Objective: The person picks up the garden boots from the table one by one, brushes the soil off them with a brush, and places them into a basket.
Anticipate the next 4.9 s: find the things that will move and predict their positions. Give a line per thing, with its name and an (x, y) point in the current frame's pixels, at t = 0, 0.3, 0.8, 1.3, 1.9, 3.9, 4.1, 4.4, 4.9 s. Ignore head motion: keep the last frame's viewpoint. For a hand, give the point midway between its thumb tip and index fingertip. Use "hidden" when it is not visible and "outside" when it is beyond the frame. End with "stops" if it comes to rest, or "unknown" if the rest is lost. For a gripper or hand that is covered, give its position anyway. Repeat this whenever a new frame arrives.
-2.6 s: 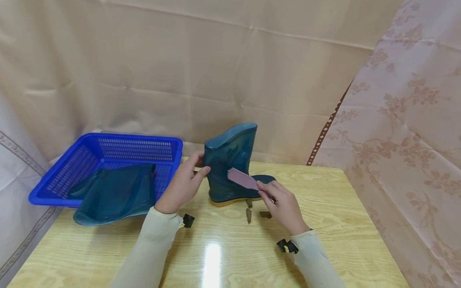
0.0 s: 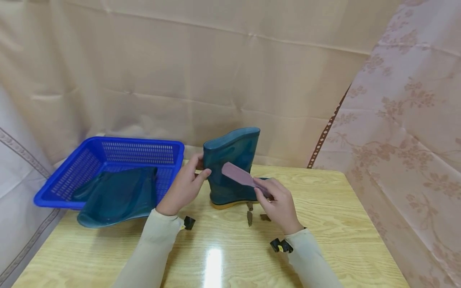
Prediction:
teal rubber boot with yellow sole: (232, 169) (231, 168) (232, 169) (231, 169) (232, 169) (243, 171) (230, 174) (234, 172) (233, 167)
pink-purple cleaning brush: (245, 178) (241, 179) (255, 181) (253, 168) (256, 167) (264, 173) (257, 170) (259, 170) (272, 168)
left hand: (211, 163) (210, 163) (212, 163) (211, 163) (213, 162) (243, 174) (218, 149) (228, 150) (217, 149)
right hand: (255, 185) (251, 184) (264, 188) (260, 176) (264, 176) (268, 176) (265, 176) (266, 176) (276, 171)

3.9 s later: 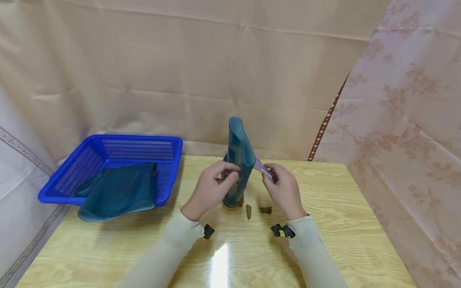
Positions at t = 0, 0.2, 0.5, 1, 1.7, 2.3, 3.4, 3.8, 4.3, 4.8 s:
teal rubber boot with yellow sole: (238, 166) (227, 169) (231, 167) (229, 162) (231, 164) (231, 170) (225, 165) stops
pink-purple cleaning brush: (261, 167) (253, 164) (256, 164) (269, 162) (259, 156) (252, 160) (250, 166) (254, 170) (248, 174) (248, 175)
left hand: (238, 168) (214, 145) (225, 145) (213, 144) (216, 151) (216, 158) (209, 155) (209, 155) (213, 157) (210, 154)
right hand: (264, 170) (262, 171) (263, 170) (273, 165) (266, 165) (261, 168) (260, 174) (262, 177) (257, 179) (258, 180)

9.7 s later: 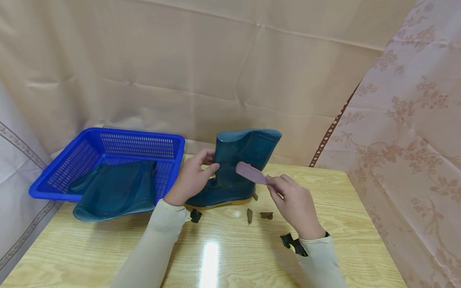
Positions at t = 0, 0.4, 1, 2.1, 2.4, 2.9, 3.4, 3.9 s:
pink-purple cleaning brush: (258, 177) (262, 180) (258, 179) (261, 179) (259, 181) (260, 179) (265, 184) (250, 179)
right hand: (267, 184) (271, 188) (268, 187) (270, 187) (268, 189) (269, 187) (273, 191) (260, 187)

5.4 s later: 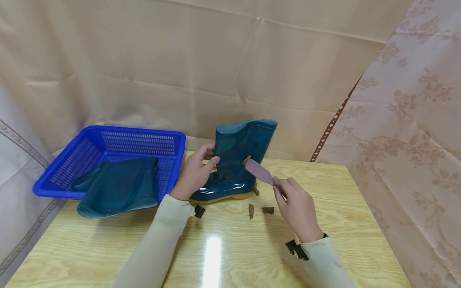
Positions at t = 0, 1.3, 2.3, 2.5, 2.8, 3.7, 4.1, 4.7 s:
pink-purple cleaning brush: (264, 176) (254, 172) (259, 183) (259, 186) (253, 177) (252, 183) (255, 187) (251, 190)
right hand: (273, 184) (263, 180) (268, 190) (269, 193) (262, 186) (262, 190) (265, 194) (260, 198)

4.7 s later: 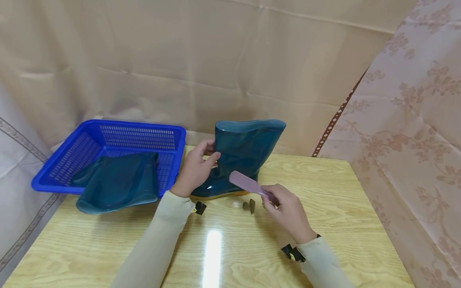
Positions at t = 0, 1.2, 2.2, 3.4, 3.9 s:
teal rubber boot with yellow sole: (237, 161) (238, 160) (238, 160) (226, 125) (180, 101)
pink-purple cleaning brush: (252, 186) (257, 178) (268, 153) (283, 149) (279, 151)
left hand: (220, 148) (220, 148) (220, 148) (206, 130) (158, 96)
right hand: (261, 194) (266, 184) (276, 162) (292, 161) (287, 161)

